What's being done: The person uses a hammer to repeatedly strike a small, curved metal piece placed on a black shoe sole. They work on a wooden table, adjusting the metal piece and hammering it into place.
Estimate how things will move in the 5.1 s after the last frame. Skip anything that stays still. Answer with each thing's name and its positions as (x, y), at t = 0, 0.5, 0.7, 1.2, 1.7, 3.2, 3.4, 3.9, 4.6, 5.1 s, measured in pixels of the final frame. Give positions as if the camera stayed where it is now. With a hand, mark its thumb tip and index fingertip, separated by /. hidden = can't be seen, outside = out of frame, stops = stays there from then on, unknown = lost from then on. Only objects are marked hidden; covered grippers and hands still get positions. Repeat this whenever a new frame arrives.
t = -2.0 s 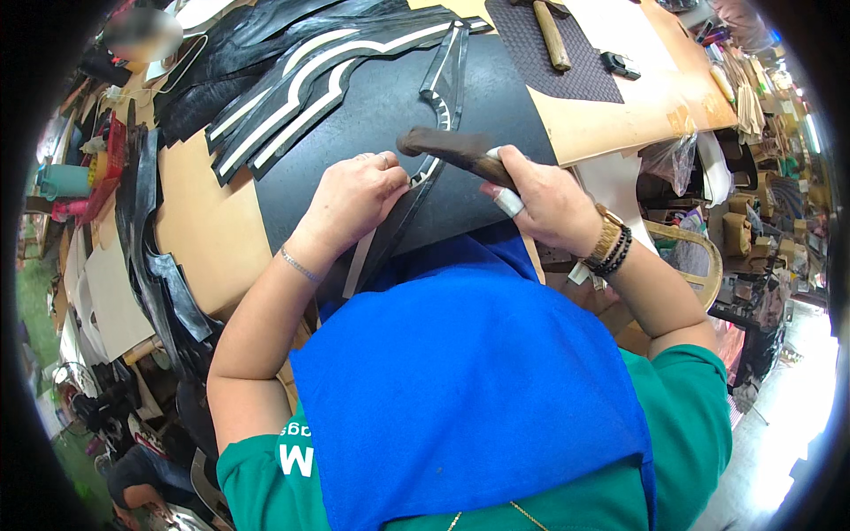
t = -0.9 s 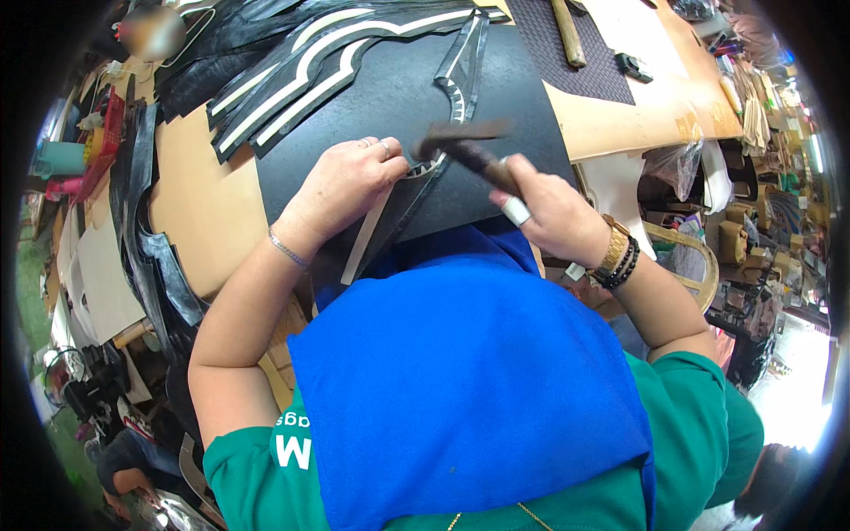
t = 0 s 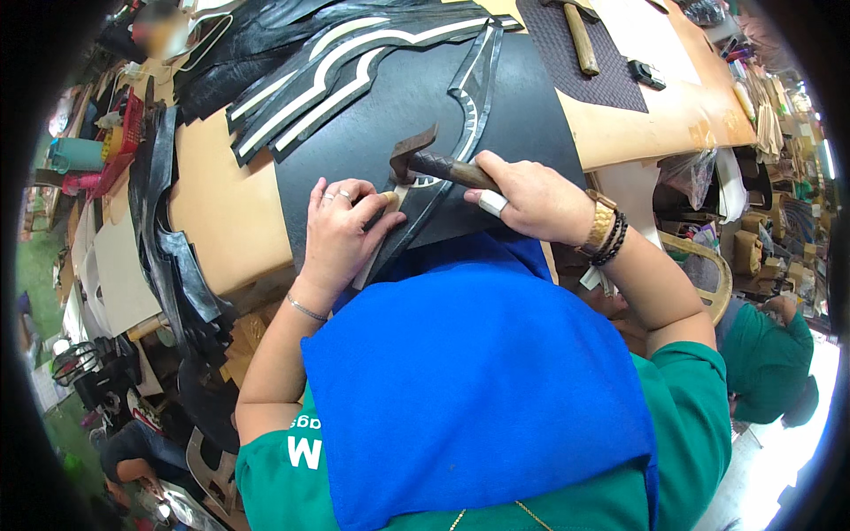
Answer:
dark-handled cobbler's hammer: (449, 169) (463, 144) (469, 128) (472, 136) (463, 118) (566, 100) (552, 100) (547, 101) (554, 97) (571, 131)
curved black leather strip with white tape: (465, 154) (473, 136) (476, 118) (481, 113) (473, 118) (329, 107) (134, 177) (151, 210) stops
curved black leather strip with white tape: (369, 57) (369, 57) (369, 57) (369, 57) (369, 57) (369, 57) (369, 57) (369, 57) (385, 160) (414, 155)
left hand: (396, 219)/(384, 201) (407, 188)/(392, 170) (406, 164)/(387, 141) (407, 160)/(400, 141) (384, 178)/(385, 160) (317, 136)/(316, 117) (154, 191)/(151, 181) (314, 84)/(294, 67) (439, 153)/(460, 160) (489, 137)/(479, 103)
right hand: (472, 197)/(487, 177) (480, 176)/(491, 156) (480, 162)/(495, 148) (487, 163)/(509, 152) (473, 148)/(488, 131) (560, 114)/(543, 117) (549, 114)/(533, 119) (540, 114)/(528, 120) (547, 109)/(536, 112) (575, 157)/(589, 151)

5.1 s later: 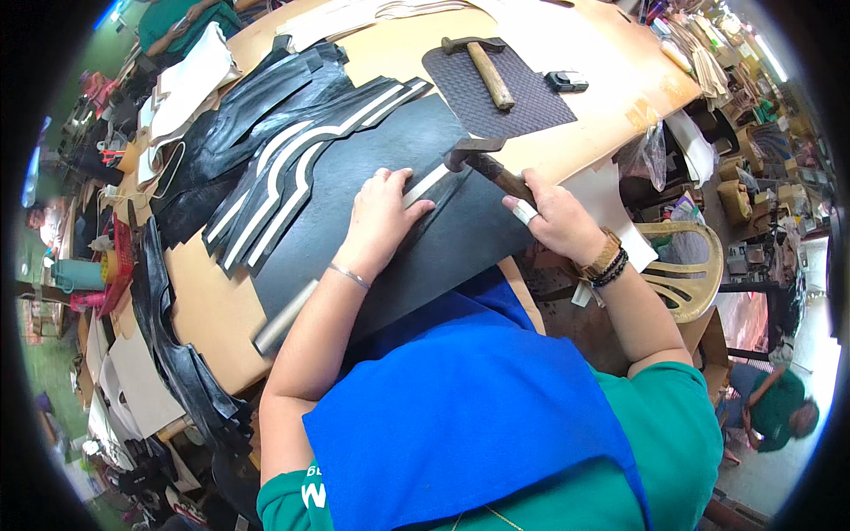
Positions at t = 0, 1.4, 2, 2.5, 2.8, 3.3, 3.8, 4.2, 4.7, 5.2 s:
dark-handled cobbler's hammer: (498, 175) (452, 178) (446, 186) (422, 210) (434, 210) (437, 209) (446, 192) (438, 191) (424, 179) (429, 190)
curved black leather strip with white tape: (372, 239) (396, 255) (392, 258) (385, 265) (387, 251) (377, 252) (373, 242) stops
left hand: (427, 207)/(410, 178) (393, 211)/(393, 201) (392, 228)/(390, 218) (389, 280)/(370, 250) (372, 265)/(360, 249) (381, 242)/(359, 247) (385, 219)/(376, 215) (390, 219)/(386, 215) (392, 221)/(386, 220) (387, 236)/(377, 228)
right hand: (507, 199)/(522, 187) (457, 202)/(475, 188) (456, 213)/(471, 196) (440, 234)/(456, 216) (444, 234)/(461, 222) (447, 231)/(466, 218) (458, 216)/(475, 199) (448, 212)/(460, 193) (437, 201)/(449, 181) (445, 211)/(457, 191)

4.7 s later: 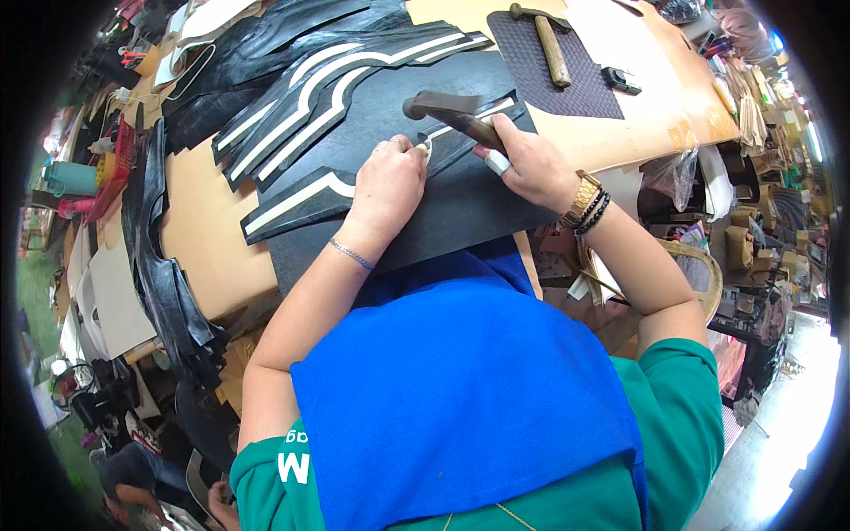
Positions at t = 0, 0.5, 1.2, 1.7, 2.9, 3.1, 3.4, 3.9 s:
dark-handled cobbler's hammer: (470, 127) (471, 140) (462, 145) (458, 150) (449, 180) (448, 181) (440, 171) (443, 178)
left hand: (425, 162)/(417, 160) (416, 175)/(407, 165) (403, 185)/(398, 174) (390, 192)/(389, 182) (387, 208)/(383, 200) (386, 209)/(380, 200) (380, 220)/(373, 211) (377, 219)/(371, 215)
right hand: (479, 152)/(494, 136) (483, 165)/(499, 148) (480, 169)/(495, 150) (473, 176)/(489, 156) (466, 201)/(480, 180) (463, 204)/(480, 185) (458, 201)/(474, 180) (456, 204)/(471, 184)

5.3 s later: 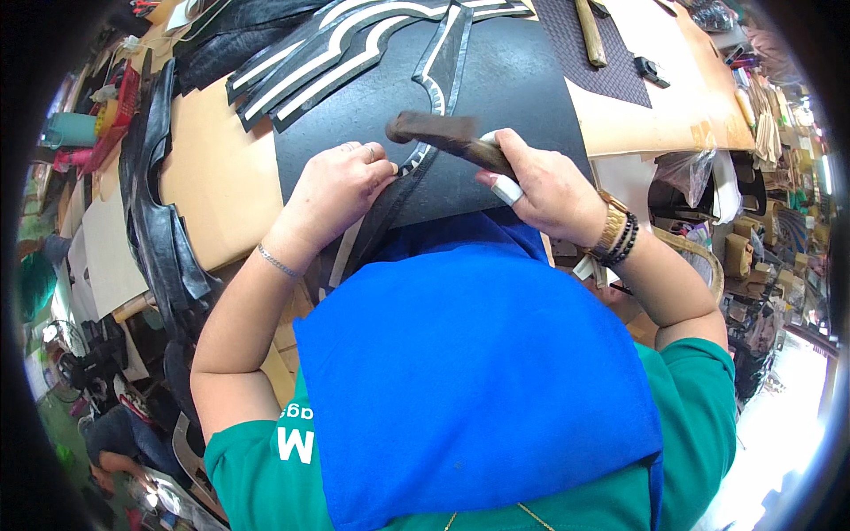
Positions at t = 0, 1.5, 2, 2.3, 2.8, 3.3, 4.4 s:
dark-handled cobbler's hammer: (467, 149) (438, 106) (451, 108) (427, 90) (409, 114) (380, 147) (553, 80)
curved black leather strip with white tape: (428, 151) (435, 99) (436, 83) (438, 84) (433, 95) (425, 94) (133, 145)
left hand: (389, 180)/(382, 174) (373, 154)/(346, 132) (372, 138)/(362, 127) (360, 146)/(361, 133) (335, 178)/(337, 164) (326, 200)/(317, 192) (144, 176)/(140, 157)
right hand: (481, 181)/(495, 159) (453, 139)/(467, 121) (469, 131)/(485, 118) (441, 119)/(455, 102) (423, 144)/(437, 121) (398, 165)/(413, 141) (549, 93)/(533, 101)

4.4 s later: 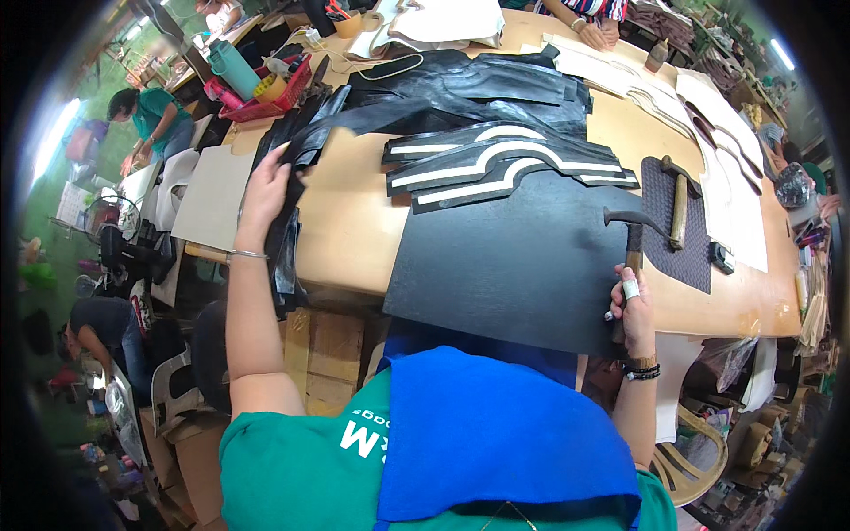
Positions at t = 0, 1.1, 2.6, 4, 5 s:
dark-handled cobbler's hammer: (634, 255) (628, 257) (635, 292) (613, 276) (595, 288)
curved black leather strip with white tape: (300, 143) (290, 171) stops
curved black leather strip with white tape: (523, 163) (465, 100) (524, 285) (509, 303) (515, 268)
left hand: (287, 168)/(290, 149) (449, 111)/(452, 99) (593, 251)/(592, 242) (555, 269)/(555, 260) (509, 267)/(523, 253)
right hand: (626, 266)/(613, 268) (618, 264)/(610, 273) (626, 310)/(638, 311) (612, 299)/(625, 293) (591, 310)/(605, 309)

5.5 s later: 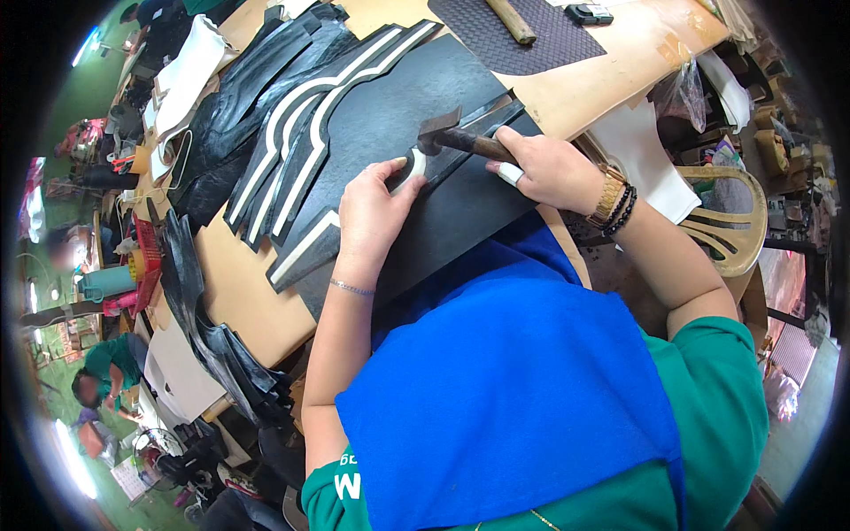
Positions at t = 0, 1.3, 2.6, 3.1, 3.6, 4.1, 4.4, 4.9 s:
dark-handled cobbler's hammer: (478, 145) (457, 137) (450, 149) (443, 177) (448, 152) (458, 156) (467, 153) (455, 168)
curved black leather strip with white tape: (396, 196) (398, 193) (399, 206) (395, 215) (408, 195) (411, 195) (419, 191) (416, 197)
left hand: (419, 181)/(398, 162) (417, 180)/(410, 178) (396, 213)/(394, 206) (386, 226)/(378, 218) (408, 205)/(397, 198) (413, 206)/(402, 197) (420, 199)/(408, 191) (412, 212)/(404, 209)
right hand: (491, 165)/(507, 149) (475, 159)/(486, 135) (474, 173)/(481, 149) (466, 193)/(477, 169) (469, 177)/(479, 155) (476, 175)/(487, 151) (483, 177)/(495, 153) (477, 190)/(485, 164)

